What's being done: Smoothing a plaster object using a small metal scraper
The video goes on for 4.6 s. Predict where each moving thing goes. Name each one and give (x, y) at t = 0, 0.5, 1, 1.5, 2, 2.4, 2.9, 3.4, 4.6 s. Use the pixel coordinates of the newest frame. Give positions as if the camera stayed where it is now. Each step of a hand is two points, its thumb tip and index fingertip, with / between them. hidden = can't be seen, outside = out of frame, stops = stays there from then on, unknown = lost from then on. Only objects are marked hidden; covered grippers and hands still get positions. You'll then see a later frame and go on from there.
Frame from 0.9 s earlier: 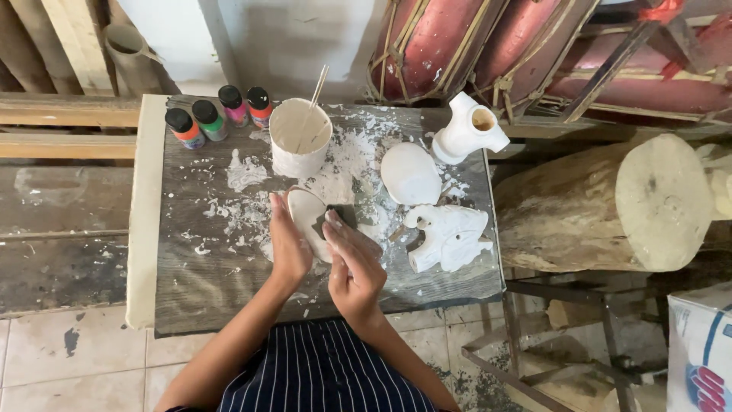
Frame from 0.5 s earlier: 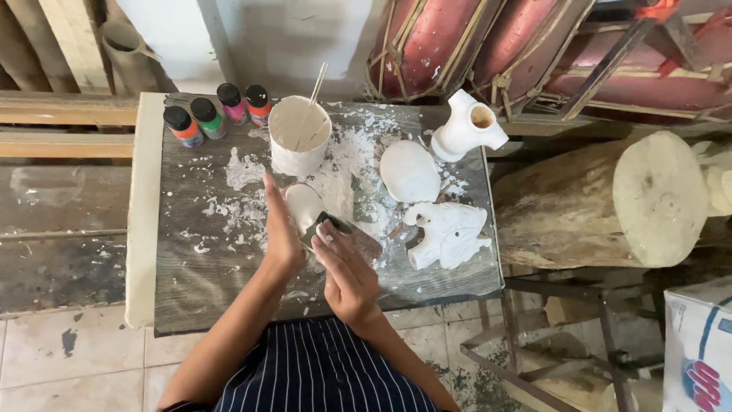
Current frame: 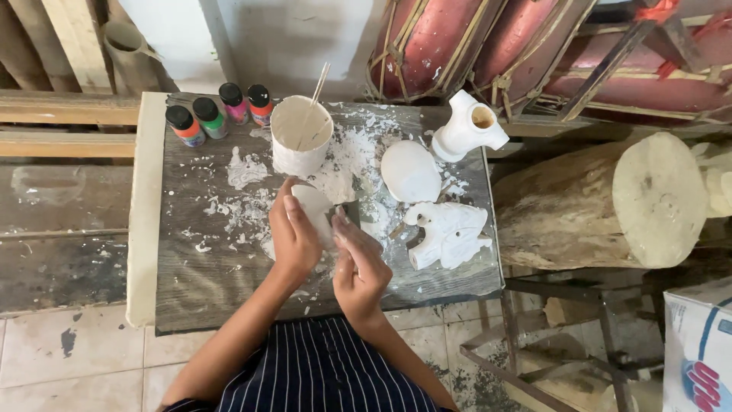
white plaster figurine with oval base: (312, 213) (318, 213) (316, 210) (337, 225) (335, 243) (337, 237) (338, 251) (346, 244) (348, 246)
small dark flat scraper: (347, 215) (337, 235) (355, 221) (355, 216) hidden hidden hidden hidden hidden
left hand: (286, 206)/(316, 191) (286, 167)/(299, 170) (270, 188)/(269, 177) (334, 191)/(340, 210) (334, 187)/(353, 221) (331, 188)/(345, 207) (338, 201)/(351, 229) (340, 197)/(357, 222) (340, 189)/(352, 209)
right hand: (345, 242)/(335, 227) (336, 264)/(316, 256) (370, 235)/(355, 224) (357, 235)/(351, 220) (347, 256)/(333, 257) (361, 229)/(344, 218) (349, 261)/(329, 249) (401, 234)/(374, 242) (393, 223)/(358, 230)

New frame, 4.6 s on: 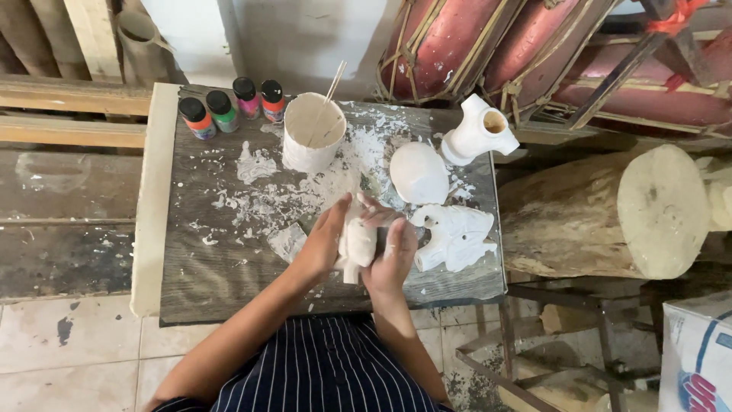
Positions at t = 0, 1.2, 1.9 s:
white plaster figurine with oval base: (357, 244) (348, 249) (342, 246)
left hand: (352, 187)/(361, 207) (335, 193)/(347, 202) (338, 207)/(352, 229)
right hand: (406, 222)/(370, 228) (368, 245)/(336, 248) (410, 213)/(380, 244)

